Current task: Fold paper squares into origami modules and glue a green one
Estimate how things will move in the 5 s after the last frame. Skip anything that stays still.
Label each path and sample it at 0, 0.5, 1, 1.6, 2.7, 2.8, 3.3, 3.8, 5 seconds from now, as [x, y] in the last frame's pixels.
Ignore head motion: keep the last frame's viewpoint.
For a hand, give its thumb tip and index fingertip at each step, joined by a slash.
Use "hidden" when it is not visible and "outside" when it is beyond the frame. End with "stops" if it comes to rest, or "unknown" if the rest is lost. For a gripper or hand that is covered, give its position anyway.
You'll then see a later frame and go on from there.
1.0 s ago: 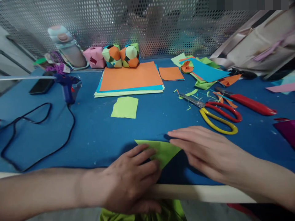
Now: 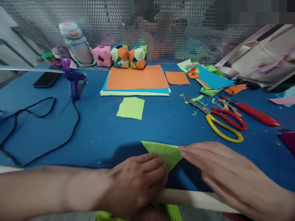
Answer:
creased green paper square: [167, 154] [162, 156] [167, 155] [164, 157] [161, 142] [163, 140] [159, 127] [151, 124] [170, 131]
left hand: outside/[170, 180] outside/[160, 190] outside/[162, 188] [168, 199]/[162, 156] [152, 141]/[153, 139] [151, 138]/[152, 141] [145, 129]/[147, 135] [143, 113]/[144, 114] [159, 120]/[165, 117]
right hand: [204, 166]/[182, 157] [157, 151]/[142, 146] [180, 154]/[159, 147] [172, 165]/[158, 156] [162, 153]/[154, 133] [166, 150]/[155, 131] [168, 134]/[171, 131] [173, 136]/[167, 138] [175, 124]/[172, 121]

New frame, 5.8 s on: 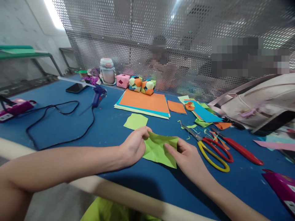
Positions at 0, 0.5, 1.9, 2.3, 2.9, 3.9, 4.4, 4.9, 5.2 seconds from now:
creased green paper square: [160, 149] [159, 149] [164, 140] [163, 137] [159, 137] [166, 150] [166, 152] [164, 158] [165, 156]
left hand: [149, 138]/[150, 134] [149, 136]/[149, 133] [156, 131]/[160, 134] [152, 128]/[159, 131] [153, 133]/[159, 132] [156, 139]/[163, 144] [161, 141]/[162, 146] [163, 142]/[160, 145] [160, 137]/[159, 141]
right hand: [165, 145]/[163, 145] [162, 146]/[161, 145] [173, 143]/[174, 138] unknown

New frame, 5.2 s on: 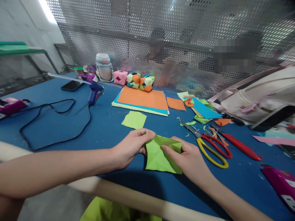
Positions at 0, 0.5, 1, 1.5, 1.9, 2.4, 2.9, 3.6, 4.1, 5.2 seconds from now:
creased green paper square: [164, 154] [162, 151] [162, 151] [162, 149] [158, 148] [156, 150] [160, 153] [159, 152] [159, 154] [160, 156]
left hand: [159, 135]/[157, 139] [152, 136]/[158, 141] [153, 135]/[157, 140] [153, 134]/[156, 136] [153, 131]/[156, 131] [157, 131]/[158, 133] [162, 137]/[162, 140] [162, 135]/[159, 144] [162, 136]/[159, 144] [166, 141]/[162, 145]
right hand: [163, 146]/[167, 153] [170, 144]/[168, 144] [169, 145]/[165, 144] [169, 142]/[168, 144] [166, 142]/[167, 147] [164, 141]/[164, 146] [164, 142]/[164, 144] [165, 141]/[165, 144] [165, 142]/[166, 146] [164, 144]/[166, 147]

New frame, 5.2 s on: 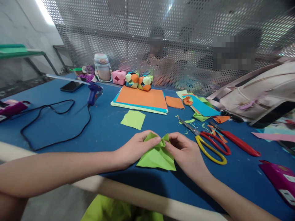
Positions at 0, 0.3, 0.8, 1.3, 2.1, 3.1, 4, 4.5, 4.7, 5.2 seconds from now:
left hand: [164, 139]/[160, 142] [163, 138]/[159, 145] [164, 139]/[156, 145] [162, 142]/[153, 145] [156, 137]/[153, 141] [157, 139]/[159, 142] [159, 141]/[165, 141] [158, 140]/[157, 141] stops
right hand: [162, 141]/[164, 144] [163, 142]/[162, 141] [163, 140]/[169, 140] [161, 148]/[160, 136] [163, 144]/[162, 133] [160, 148]/[159, 134] [163, 145]/[159, 135] [165, 142]/[163, 134] [162, 144]/[161, 136] [161, 145]/[161, 142]

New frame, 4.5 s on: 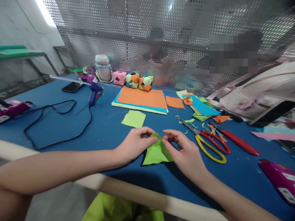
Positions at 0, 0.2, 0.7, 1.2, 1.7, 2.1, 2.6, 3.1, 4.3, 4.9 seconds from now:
creased green paper square: [157, 151] [157, 152] [156, 152] [157, 154] [157, 155] [157, 157] [159, 161] [156, 162] [157, 155] [156, 157]
left hand: [159, 139]/[158, 141] [160, 139]/[158, 141] [159, 140]/[157, 141] [156, 146]/[158, 145] [153, 144]/[158, 147] [154, 146]/[158, 147] [157, 151]/[160, 149] [155, 155]/[158, 150] [153, 145]/[159, 144] [158, 145]/[157, 149]
right hand: [165, 141]/[163, 133] [162, 143]/[161, 135] [161, 144]/[161, 141] [162, 144]/[163, 148] [163, 146]/[159, 148] [164, 148]/[155, 148] [165, 152]/[155, 152] [162, 157]/[150, 153] [161, 148]/[160, 148] [161, 148]/[160, 153]

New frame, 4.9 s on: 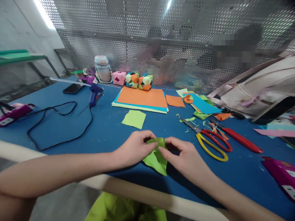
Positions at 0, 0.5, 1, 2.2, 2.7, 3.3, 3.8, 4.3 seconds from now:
creased green paper square: [157, 155] [158, 156] [158, 156] [158, 158] [158, 160] [160, 159] [158, 164] [156, 165]
left hand: [158, 144]/[157, 148] [156, 145]/[158, 147] [155, 145]/[157, 148] [153, 146]/[158, 148] [155, 147]/[158, 150] [155, 148]/[159, 148] [157, 156]/[159, 152] [154, 154]/[157, 151]
right hand: [161, 147]/[160, 152] [163, 145]/[160, 153] [161, 147]/[162, 153] [165, 149]/[159, 150] [166, 149]/[159, 149] [167, 154]/[159, 155] [163, 157]/[158, 161] [160, 158]/[154, 158]

